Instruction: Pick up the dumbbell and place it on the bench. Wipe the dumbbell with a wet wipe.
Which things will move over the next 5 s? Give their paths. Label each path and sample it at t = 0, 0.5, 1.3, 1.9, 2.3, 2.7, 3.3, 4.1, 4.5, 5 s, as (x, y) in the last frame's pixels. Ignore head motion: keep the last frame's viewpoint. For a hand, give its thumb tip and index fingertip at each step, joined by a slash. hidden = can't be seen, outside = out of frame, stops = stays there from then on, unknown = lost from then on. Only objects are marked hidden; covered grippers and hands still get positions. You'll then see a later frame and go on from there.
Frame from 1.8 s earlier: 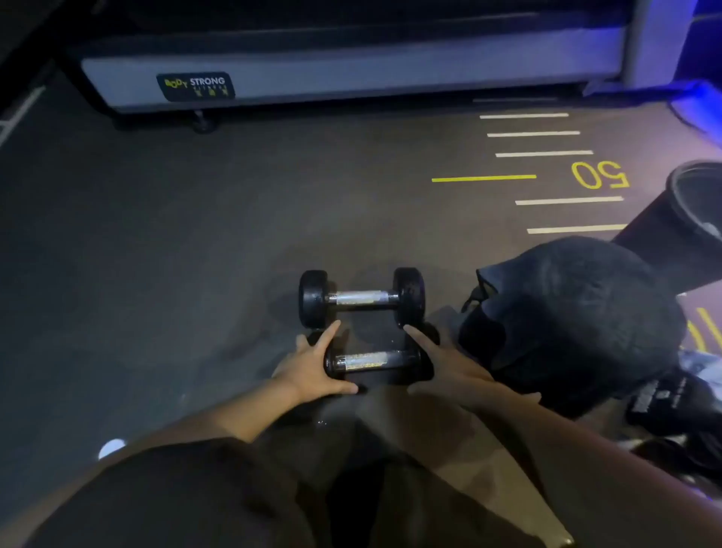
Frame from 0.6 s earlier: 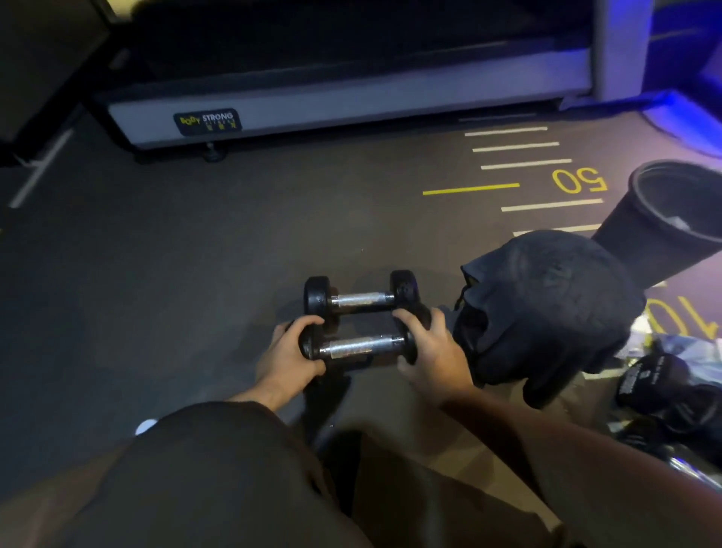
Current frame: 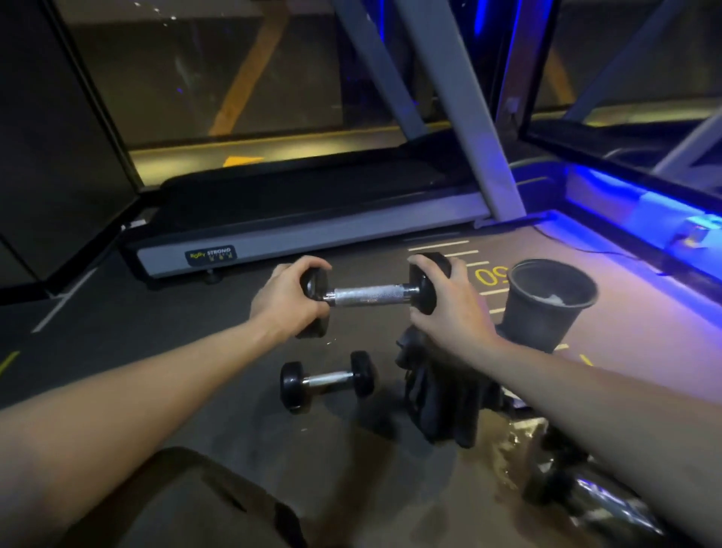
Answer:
black dumbbell with chrome handle: (371, 295) (466, 297) (462, 304) (462, 308) (468, 306) stops
white wet wipe: hidden hidden hidden hidden hidden hidden (517, 370) (519, 375) (520, 370) (548, 348)
left hand: (326, 310)/(330, 267) (420, 300)/(427, 266) (428, 304)/(434, 279) (435, 323)/(437, 276) (452, 315)/(446, 273) (455, 317)/(447, 269) (445, 317)/(439, 275) (444, 319)/(442, 279) (442, 321)/(442, 279) (447, 317)/(441, 276)
right hand: (415, 311)/(413, 259) (506, 316)/(510, 265) (494, 321)/(498, 282) (492, 336)/(499, 290) (524, 324)/(532, 283) (541, 351)/(551, 323) (504, 375)/(513, 361) (502, 373)/(515, 363) (511, 372)/(520, 362) (539, 356)/(542, 334)

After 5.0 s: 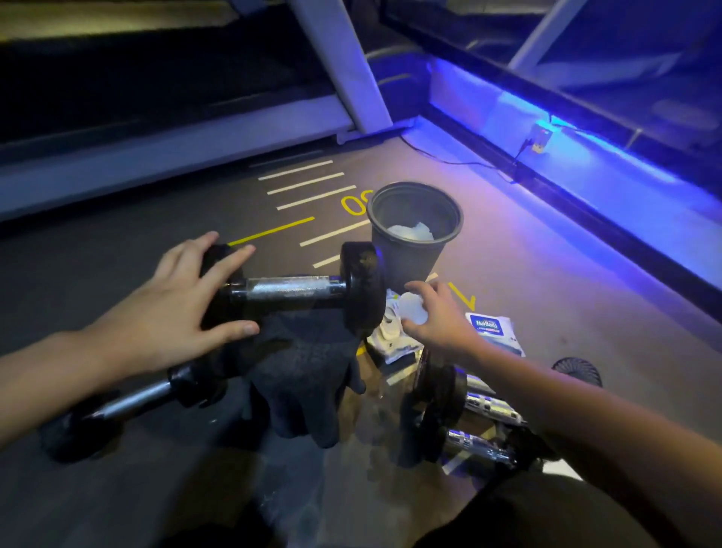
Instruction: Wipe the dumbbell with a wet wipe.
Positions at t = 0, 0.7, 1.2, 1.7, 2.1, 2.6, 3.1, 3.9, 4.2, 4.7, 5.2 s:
white wet wipe: (413, 307) (338, 292) (250, 287) (260, 298) (261, 298) (258, 292) (252, 285) (247, 286) (253, 296) (249, 288) (277, 293)
left hand: (250, 323)/(246, 243) (253, 332)/(235, 235) (229, 349)/(219, 229) (227, 344)/(220, 232) (228, 346)/(221, 237) (214, 339)/(214, 249) (216, 340)/(216, 250) (215, 337)/(216, 246) (215, 337)/(215, 243) stops
right hand: (402, 321)/(406, 289) (338, 317)/(323, 233) (255, 302)/(237, 250) (266, 307)/(247, 270) (272, 308)/(249, 273) (249, 304)/(244, 268) (238, 309)/(257, 287) (240, 311)/(259, 296) (253, 313)/(255, 289) (238, 312)/(254, 296) (275, 308)/(287, 283)

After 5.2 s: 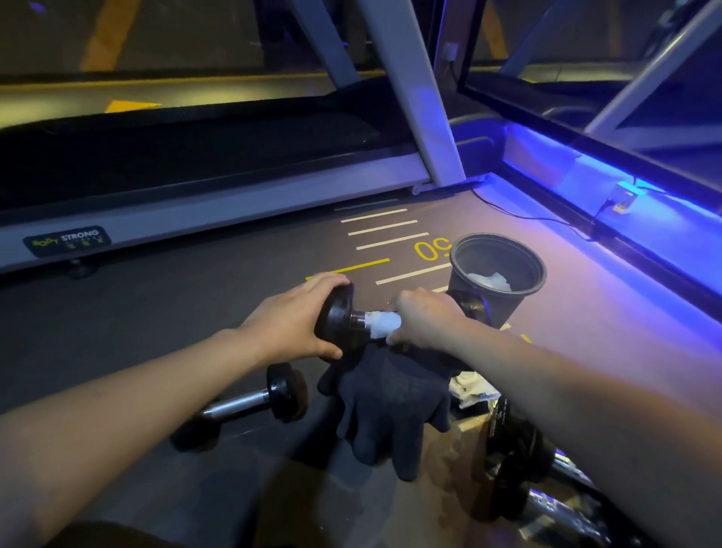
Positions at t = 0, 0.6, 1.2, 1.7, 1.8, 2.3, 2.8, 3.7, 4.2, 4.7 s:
white wet wipe: (385, 324) (365, 324) (392, 325) (424, 327) stops
left hand: (343, 355)/(350, 274) (340, 357)/(345, 277) (341, 355)/(348, 277) (341, 358)/(348, 281) (341, 358)/(347, 281) (345, 358)/(349, 281) (345, 363)/(347, 286) (344, 366)/(346, 290) stops
right hand: (384, 337)/(393, 316) (364, 333)/(375, 311) (395, 343)/(407, 319) (431, 344)/(435, 313) (432, 345)/(436, 319) (438, 349)/(433, 332) (431, 344)/(428, 314) (433, 341)/(440, 317) (437, 350)/(432, 336) (433, 350)/(437, 333)

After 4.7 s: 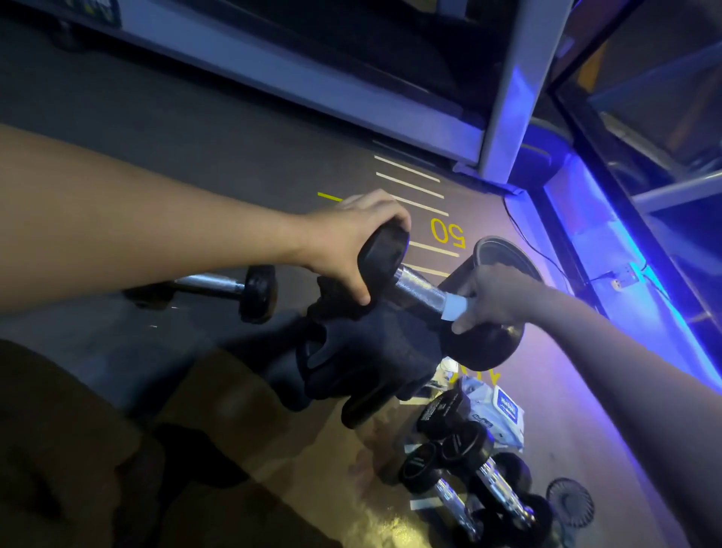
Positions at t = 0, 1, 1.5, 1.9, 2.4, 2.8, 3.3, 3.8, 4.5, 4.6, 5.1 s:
black dumbbell with chrome handle: (426, 294) (427, 298) (427, 293) (425, 295) (423, 293) (420, 292) (421, 295) (415, 296) (301, 237) (262, 232) (173, 329)
white wet wipe: (455, 307) (403, 279) (453, 307) (455, 308) (473, 315) (467, 316) (469, 317) (465, 319) (354, 253) (311, 249) (205, 331)
left hand: (365, 306)/(404, 232) (365, 306)/(405, 232) (364, 304)/(403, 230) (363, 307)/(405, 233) (412, 282)/(406, 233) (403, 284)/(416, 224) (402, 294)/(406, 226) (394, 289)/(402, 229) (232, 235)/(246, 157) (183, 227)/(202, 153) (103, 339)/(118, 282)
right hand: (451, 330)/(461, 316) (391, 306)/(411, 284) (450, 335)/(456, 312) (437, 333)/(458, 305) (466, 336)/(479, 307) (466, 340)/(479, 299) (463, 336)/(497, 313) (463, 340)/(497, 311) (363, 277)/(408, 233) (322, 274)/(366, 233) (200, 336)/(246, 309)

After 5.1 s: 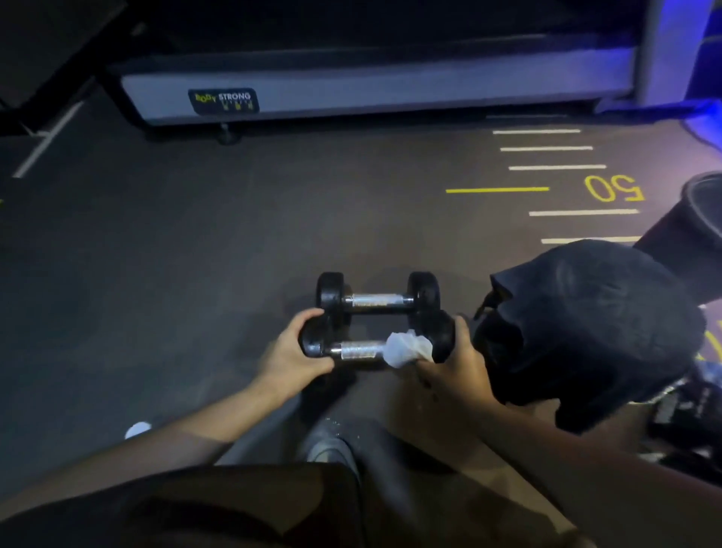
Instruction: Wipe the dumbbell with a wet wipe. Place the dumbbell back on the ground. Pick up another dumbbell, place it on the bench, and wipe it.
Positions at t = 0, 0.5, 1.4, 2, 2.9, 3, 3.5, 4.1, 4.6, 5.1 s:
black dumbbell with chrome handle: (378, 302) (378, 302) (378, 302) (378, 302) (376, 301) (376, 300) (375, 299) (381, 238) (612, 93) outside
white wet wipe: (407, 349) (406, 357) (409, 349) (415, 301) (411, 304) (409, 304) (414, 295) (430, 235) outside outside
left hand: (332, 367)/(328, 317) (346, 374)/(336, 327) (347, 364)/(321, 315) (353, 308)/(317, 264) (356, 314)/(332, 269) (360, 309)/(334, 268) (351, 303)/(330, 264) (349, 241)/(329, 193) (554, 82)/outside (694, 210)/(705, 87)
right hand: (406, 355)/(437, 323) (406, 360)/(445, 325) (424, 349)/(429, 350) (431, 295)/(432, 296) (406, 288)/(412, 278) (398, 296)/(413, 273) (407, 298)/(423, 265) (422, 239)/(442, 199) outside outside

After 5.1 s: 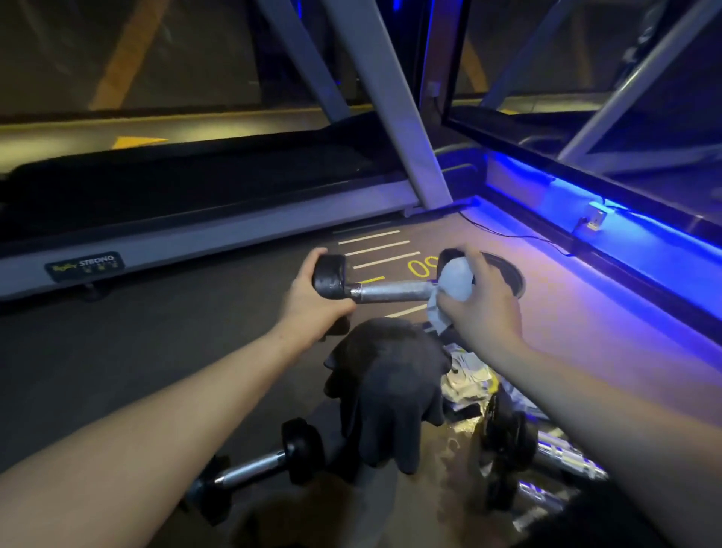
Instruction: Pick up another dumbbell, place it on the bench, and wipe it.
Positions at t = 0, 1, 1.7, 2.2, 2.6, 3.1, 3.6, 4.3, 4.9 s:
black dumbbell with chrome handle: (393, 292) (383, 321) (386, 324) (387, 324) (390, 315) (383, 313) (389, 309) stops
white wet wipe: (451, 289) (431, 330) (436, 330) (437, 329) (441, 324) (432, 326) (437, 324) (374, 303) (370, 311)
left hand: (350, 306)/(333, 249) (348, 330)/(339, 281) (353, 342)/(339, 279) (340, 348)/(341, 300) (345, 333)/(342, 275) (344, 325)/(328, 263) (346, 317)/(334, 251) stops
right hand: (443, 293)/(462, 245) (428, 336)/(443, 292) (430, 335)/(446, 294) (429, 338)/(444, 294) (432, 330)/(447, 287) (426, 334)/(440, 293) (433, 325)/(450, 308) (376, 292)/(377, 289) (368, 288)/(377, 275)

